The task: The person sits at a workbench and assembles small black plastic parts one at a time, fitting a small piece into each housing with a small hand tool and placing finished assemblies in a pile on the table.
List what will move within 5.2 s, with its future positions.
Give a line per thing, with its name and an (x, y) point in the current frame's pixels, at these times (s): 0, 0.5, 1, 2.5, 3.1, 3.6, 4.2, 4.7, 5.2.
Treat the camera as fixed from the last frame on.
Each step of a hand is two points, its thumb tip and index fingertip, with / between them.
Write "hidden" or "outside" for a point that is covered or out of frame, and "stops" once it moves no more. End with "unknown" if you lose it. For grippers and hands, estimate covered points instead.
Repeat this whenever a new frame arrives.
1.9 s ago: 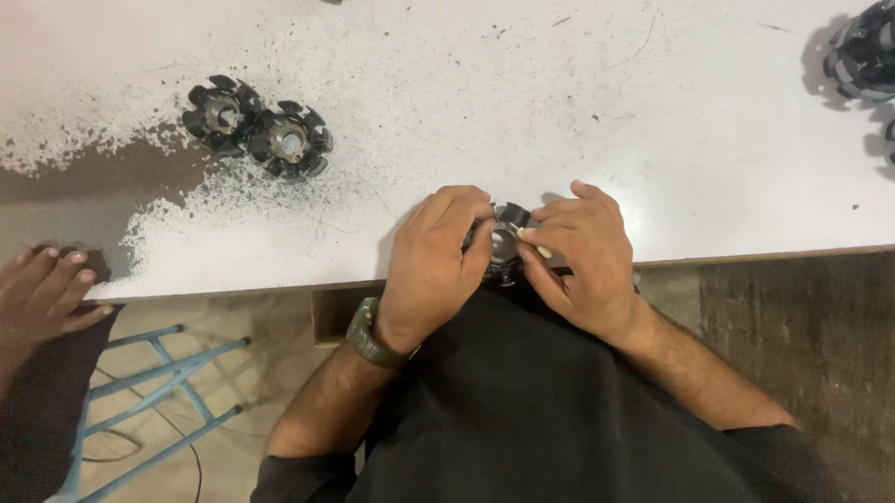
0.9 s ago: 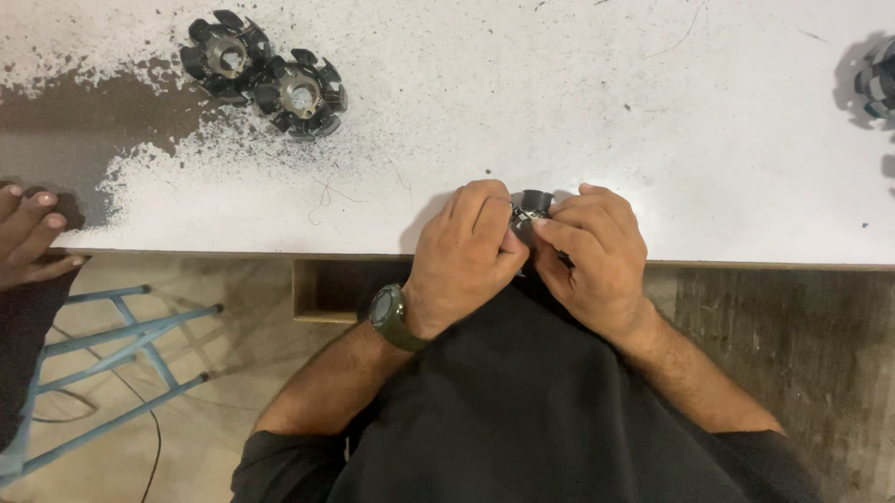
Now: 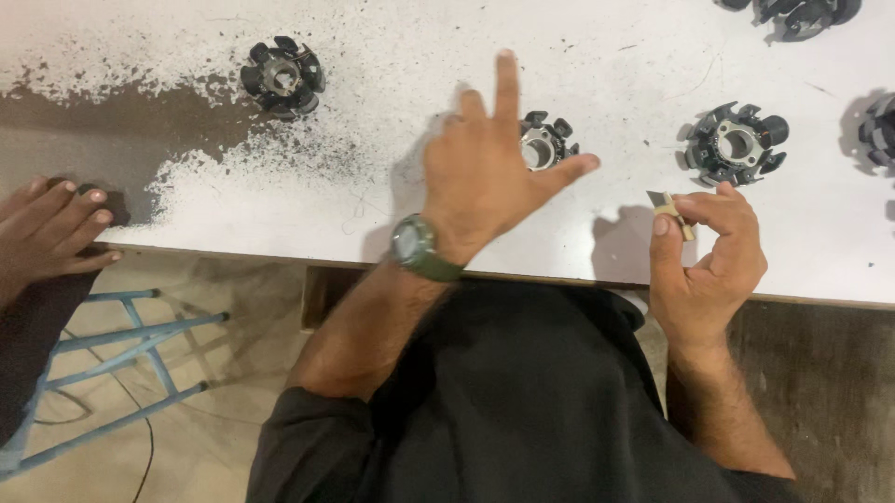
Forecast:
black stator with metal hub: (538, 148) (565, 245) (554, 235) (550, 234) (551, 238) (552, 233) (556, 236) stops
small blade tool with tan handle: (671, 212) (645, 241) (584, 249) (584, 248) (599, 234) (595, 235) (593, 241) (578, 242) (568, 234)
left hand: (575, 170)/(496, 66) (563, 293)/(584, 185) (546, 245)/(543, 218) (546, 236)/(538, 231) (544, 230)/(546, 194) (544, 219)/(551, 198) (549, 214)/(547, 197) (541, 220)/(539, 202) (537, 235)/(540, 210)
right hand: (669, 216)/(683, 210) (638, 241)/(660, 230) (569, 250)/(581, 233) (572, 245)/(584, 232) (586, 229)/(600, 218) (580, 229)/(591, 218) (578, 235)/(591, 223) (562, 241)/(572, 225) (561, 241)/(572, 230)

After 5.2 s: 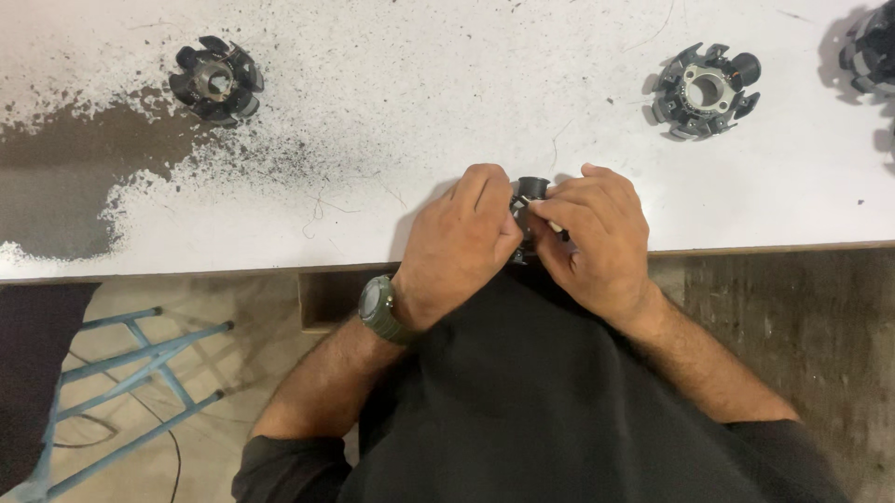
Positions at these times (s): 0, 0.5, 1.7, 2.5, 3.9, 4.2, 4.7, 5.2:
black stator with metal hub: (523, 219) (632, 151) (678, 135) stops
black stator with metal hub: (215, 80) (214, 73) (498, 206) (489, 204) (494, 206) (492, 209) (498, 212) (499, 213)
small blade tool with tan handle: (537, 210) (664, 145) (535, 207) (533, 205) (527, 207) (535, 197) (535, 199) (526, 217)
left hand: (506, 214)/(505, 188) (287, 49)/outside (499, 213)/(488, 190) (502, 213)/(495, 195) (486, 195)/(476, 191) (482, 194)/(476, 167) (491, 197)/(489, 182) (480, 206)/(475, 190)
right hand: (532, 218)/(539, 205) (643, 140)/(654, 139) (527, 210)/(530, 190) (525, 207)/(523, 190) (525, 209)/(522, 195) (526, 194)/(532, 181) (523, 201)/(525, 189) (519, 220)/(514, 205)

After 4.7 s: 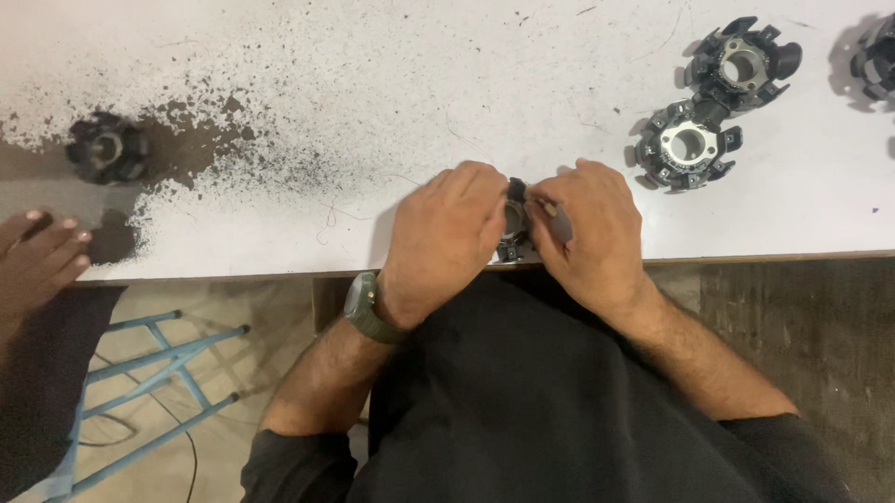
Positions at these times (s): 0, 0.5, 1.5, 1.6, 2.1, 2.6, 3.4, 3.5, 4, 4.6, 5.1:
black stator with metal hub: (509, 219) (510, 221) (589, 152) (595, 149) (674, 133) stops
black stator with metal hub: (108, 148) (108, 148) (256, 48) (287, 65) (464, 199) (473, 205) (474, 214) (474, 215) (476, 212) (469, 219) (473, 219)
small blade tool with tan handle: (545, 207) (537, 224) (564, 198) (575, 196) (636, 180) (523, 213) (516, 217) (517, 217) (518, 220) (518, 217) (519, 207)
left hand: (502, 205)/(500, 190) (491, 214)/(486, 197) (329, 42)/outside (332, 111)/(231, 44) (510, 221)/(460, 123) (486, 214)/(474, 197) (486, 227)/(481, 211) (488, 216)/(479, 209) (480, 210)/(475, 200) (457, 207)/(443, 197) (462, 223)/(457, 209)
right hand: (534, 209)/(535, 197) (530, 227)/(525, 212) (563, 195)/(564, 189) (570, 196)/(570, 191) (629, 184)/(640, 176) (514, 213)/(513, 201) (509, 219)/(506, 202) (509, 217)/(506, 201) (513, 218)/(506, 205) (514, 217)/(510, 203) (506, 210)/(506, 194)

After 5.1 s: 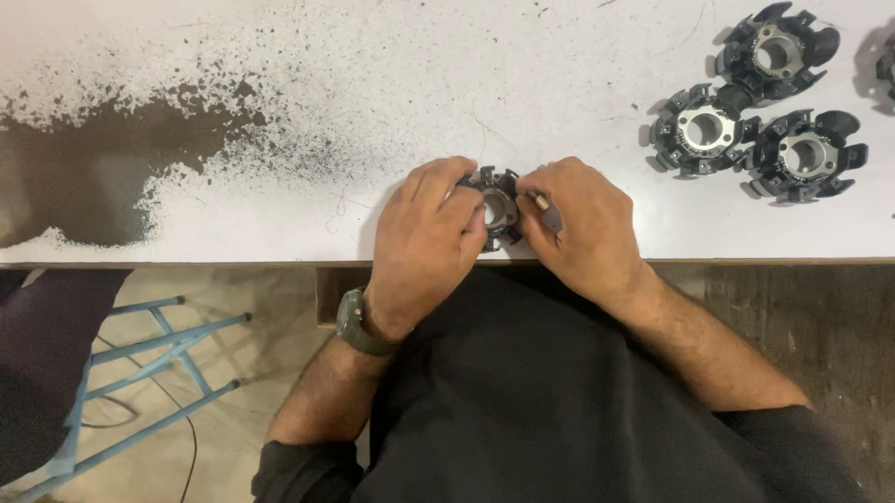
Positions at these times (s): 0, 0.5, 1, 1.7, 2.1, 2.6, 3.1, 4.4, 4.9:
black stator with metal hub: (492, 210) (494, 209) (498, 214) (502, 212) (628, 67) stops
black stator with metal hub: hidden hidden (198, 117) (198, 117) (198, 117) (440, 177) (497, 200) (499, 210) (492, 215)
small blade tool with tan handle: (537, 200) (535, 197) (524, 211) (514, 211) (653, 140) (604, 178) (547, 207) (536, 213) (549, 203)
left hand: (479, 214)/(474, 199) (484, 211)/(482, 195) (482, 202)/(478, 188) (479, 213)/(481, 201) (238, 98)/(113, 54) (470, 222)/(440, 108) (503, 212)/(495, 185) (499, 206)/(492, 199) (496, 191)/(494, 173)
right hand: (524, 202)/(526, 185) (521, 202)/(522, 184) (518, 218)/(514, 200) (523, 221)/(514, 210) (648, 146)/(660, 139) (602, 182)/(615, 167) (537, 210)/(540, 191) (531, 215)/(528, 199) (538, 200)/(542, 185)

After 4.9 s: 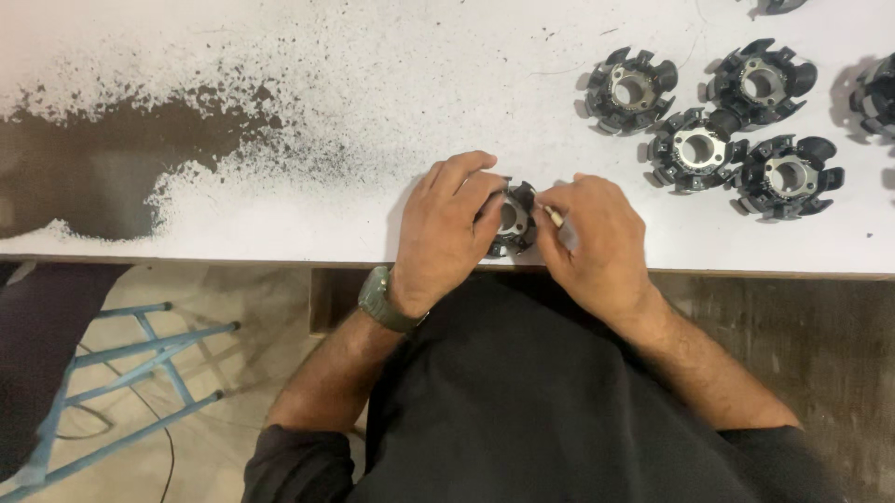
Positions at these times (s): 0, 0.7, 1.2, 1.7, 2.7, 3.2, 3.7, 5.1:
black stator with metal hub: (503, 218) (509, 221) (510, 222) (620, 162) stops
black stator with metal hub: hidden hidden hidden hidden (332, 98) (556, 130) (497, 215) (501, 224)
small blade tool with tan handle: (551, 214) (538, 228) (534, 227) (679, 172) (608, 200) (624, 198) (579, 213) (532, 229)
left hand: (500, 201)/(499, 184) (490, 208)/(491, 193) (487, 225)/(493, 206) (485, 197)/(453, 147) (374, 139)/(290, 58) (576, 188)/(573, 60) (522, 274)/(492, 157) (494, 225)/(491, 212)
right hand: (541, 211)/(545, 196) (526, 229)/(527, 211) (524, 226)/(523, 210) (671, 161)/(691, 155) (605, 203)/(616, 194) (617, 205)/(630, 193) (578, 218)/(589, 204) (526, 231)/(526, 214)

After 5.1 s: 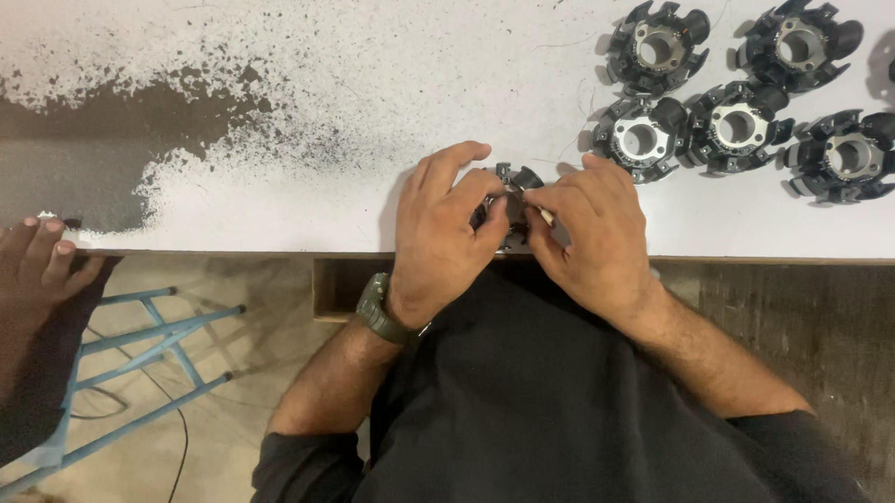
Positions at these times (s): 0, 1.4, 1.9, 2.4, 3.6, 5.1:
small blade tool with tan handle: (541, 211) (552, 194) (549, 193) (554, 196) (542, 206) (546, 209)
left hand: (500, 208)/(497, 193) (504, 185)/(505, 167) (494, 182)/(493, 169) (499, 183)/(498, 169) (499, 190)/(493, 181) (498, 191)/(493, 175)
right hand: (534, 213)/(535, 195) (538, 193)/(540, 178) (538, 197)/(539, 181) (537, 195)/(545, 177) (533, 205)/(533, 190) (534, 204)/(535, 192)

